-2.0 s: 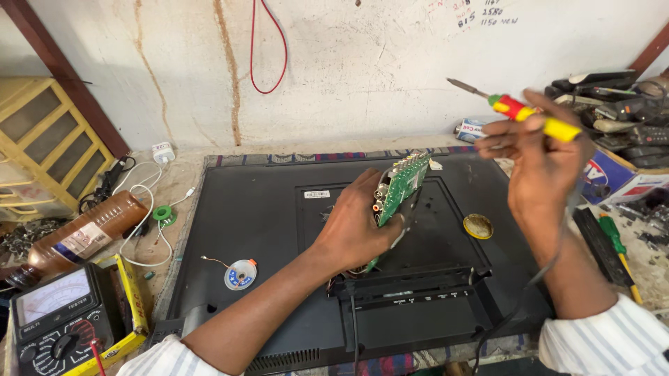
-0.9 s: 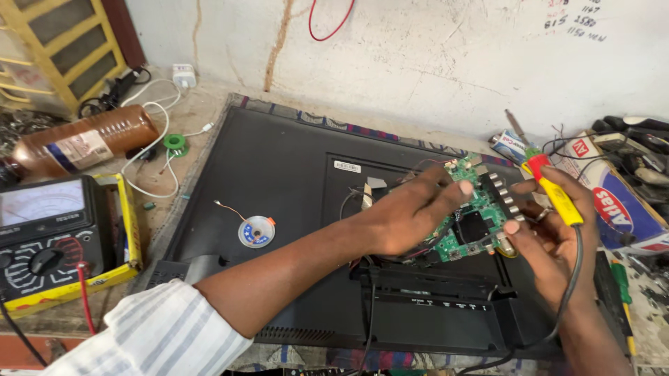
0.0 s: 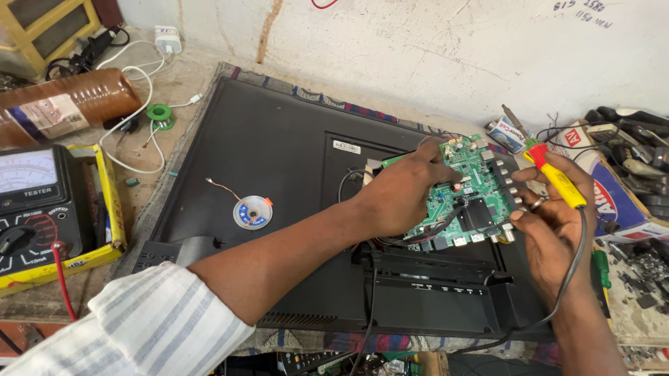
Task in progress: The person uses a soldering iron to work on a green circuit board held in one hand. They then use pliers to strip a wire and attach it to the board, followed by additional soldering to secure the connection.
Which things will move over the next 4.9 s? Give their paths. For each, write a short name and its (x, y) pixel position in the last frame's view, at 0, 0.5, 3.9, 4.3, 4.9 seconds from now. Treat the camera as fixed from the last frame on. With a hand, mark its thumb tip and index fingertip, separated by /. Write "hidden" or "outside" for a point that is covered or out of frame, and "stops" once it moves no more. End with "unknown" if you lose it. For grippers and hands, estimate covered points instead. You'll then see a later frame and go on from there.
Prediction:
green circuit board: (460, 194) (456, 196) (438, 216) stops
green-handled pliers: hidden hidden outside outside (369, 374)
small orange component with wire leads: (268, 202) (268, 202) hidden hidden (325, 348)
left hand: (416, 191)/(456, 180) (414, 192)/(452, 185) (262, 191)/(264, 187) (271, 184)/(272, 179) (326, 371)/(322, 356)

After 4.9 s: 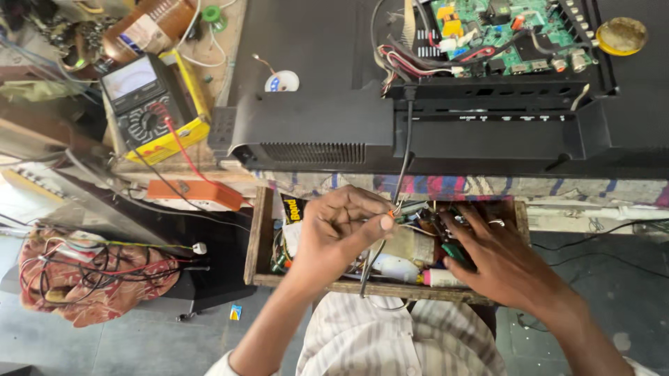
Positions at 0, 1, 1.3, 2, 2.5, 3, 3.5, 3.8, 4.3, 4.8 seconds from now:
green-handled pliers: (451, 247) (469, 269) (455, 278) (422, 320) (407, 323) stops
small orange component with wire leads: (391, 213) (424, 286) (422, 292) (388, 274) (390, 296) (393, 298) stops
left hand: (386, 224)/(383, 214) (414, 291)/(419, 283) (415, 300)/(419, 295) (388, 282)/(395, 269) (387, 303)/(395, 294) stops
right hand: (450, 265)/(448, 211) (436, 288)/(444, 271) (428, 294)/(436, 281) (414, 342)/(409, 331) (393, 345)/(392, 331) (394, 343)/(399, 337) (396, 342)/(404, 338) (396, 343)/(404, 339) stops

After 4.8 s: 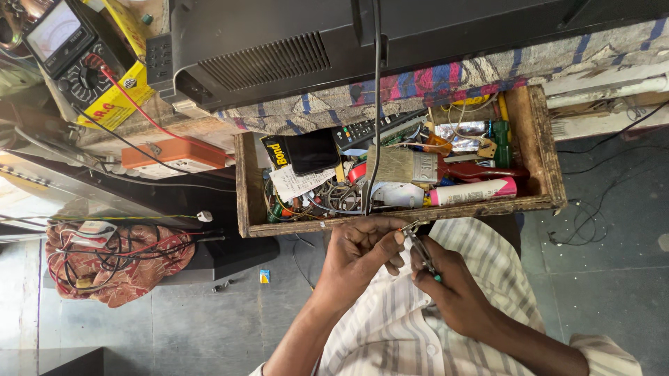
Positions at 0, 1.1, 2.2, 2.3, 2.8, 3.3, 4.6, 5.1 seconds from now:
green-handled pliers: (420, 252) (421, 250) (420, 250) (420, 251) (421, 251) (476, 249) (451, 180) (451, 180)
small orange component with wire leads: (401, 231) (400, 229) (399, 230) (399, 232) (398, 231) (393, 226) (539, 85) outside
left hand: (398, 237)/(406, 228) (391, 222)/(411, 227) (390, 223)/(410, 228) (390, 223)/(411, 228) (390, 225)/(410, 230) (383, 220)/(404, 222) (515, 90)/(518, 73) outside
right hand: (417, 277)/(420, 270) (414, 275)/(402, 240) (412, 271)/(407, 260) (413, 272)/(411, 264) (417, 276)/(419, 268) (449, 256)/(454, 252) (548, 98)/(545, 72) outside

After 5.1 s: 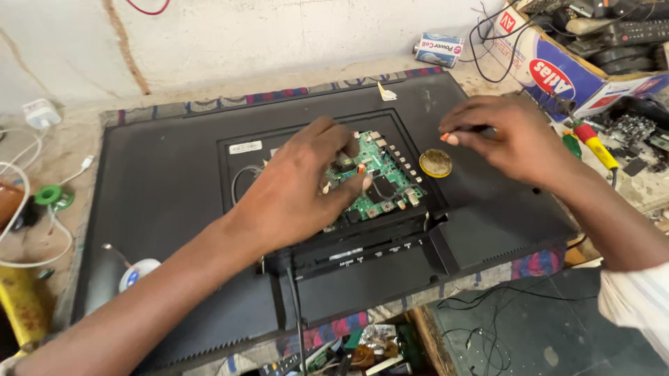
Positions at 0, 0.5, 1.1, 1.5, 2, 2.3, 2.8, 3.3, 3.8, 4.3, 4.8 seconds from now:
small orange component with wire leads: (445, 137) (435, 153) (435, 155) (434, 156) (434, 145) (396, 147) (379, 163) (378, 154) (367, 157) (363, 166) (366, 162)
left hand: (367, 180)/(353, 156) (365, 199)/(349, 170) (364, 199)/(350, 170) (366, 198)/(349, 164) (375, 213)/(357, 163) (373, 217)/(357, 166) (373, 221)/(354, 167) (379, 210)/(357, 161) (360, 171)/(353, 164) (354, 178)/(350, 174) (360, 171)/(357, 168)
right hand: (449, 140)/(441, 128) (445, 153)/(434, 144) (446, 156)/(437, 148) (448, 159)/(432, 148) (441, 149)/(430, 136) (405, 149)/(393, 139) (386, 165)/(378, 156) (384, 156)/(377, 148) (379, 160)/(367, 149) (375, 169)/(364, 160) (379, 166)/(367, 157)

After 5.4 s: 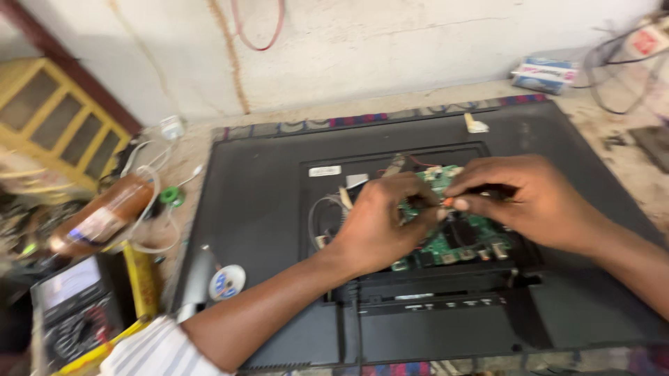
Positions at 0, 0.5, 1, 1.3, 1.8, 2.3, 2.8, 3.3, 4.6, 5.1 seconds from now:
small orange component with wire leads: (448, 202) (454, 200) (460, 199) (463, 199) (461, 195) (460, 197) (457, 198) (460, 198) (466, 198) (467, 189)

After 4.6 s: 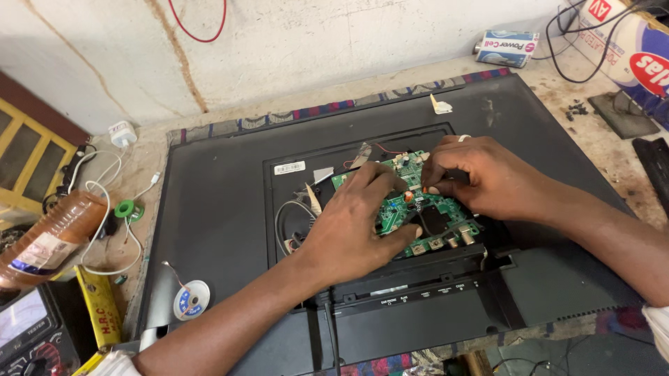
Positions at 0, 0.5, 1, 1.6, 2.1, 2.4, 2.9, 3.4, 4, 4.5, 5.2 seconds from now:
small orange component with wire leads: (425, 190) (427, 181) (422, 174) hidden hidden hidden hidden hidden hidden (426, 173) (424, 187)
left hand: (411, 233)/(398, 189) (411, 223)/(396, 193) (398, 185)/(415, 187) (395, 187)/(417, 184) (396, 188)/(418, 184) (397, 189)/(417, 186) (400, 188)/(414, 186) (402, 191)/(418, 186) (401, 190)/(418, 185) (399, 179)/(418, 175) (396, 173)/(403, 170)
right hand: (435, 190)/(431, 183) (431, 183)/(433, 181) (424, 176)/(429, 174) (426, 180)/(435, 170) (428, 184)/(438, 172) (429, 184)/(440, 173) (432, 182)/(440, 170) (430, 183)/(439, 172) (433, 185)/(443, 173) (432, 175)/(432, 171) (431, 191)/(431, 187)

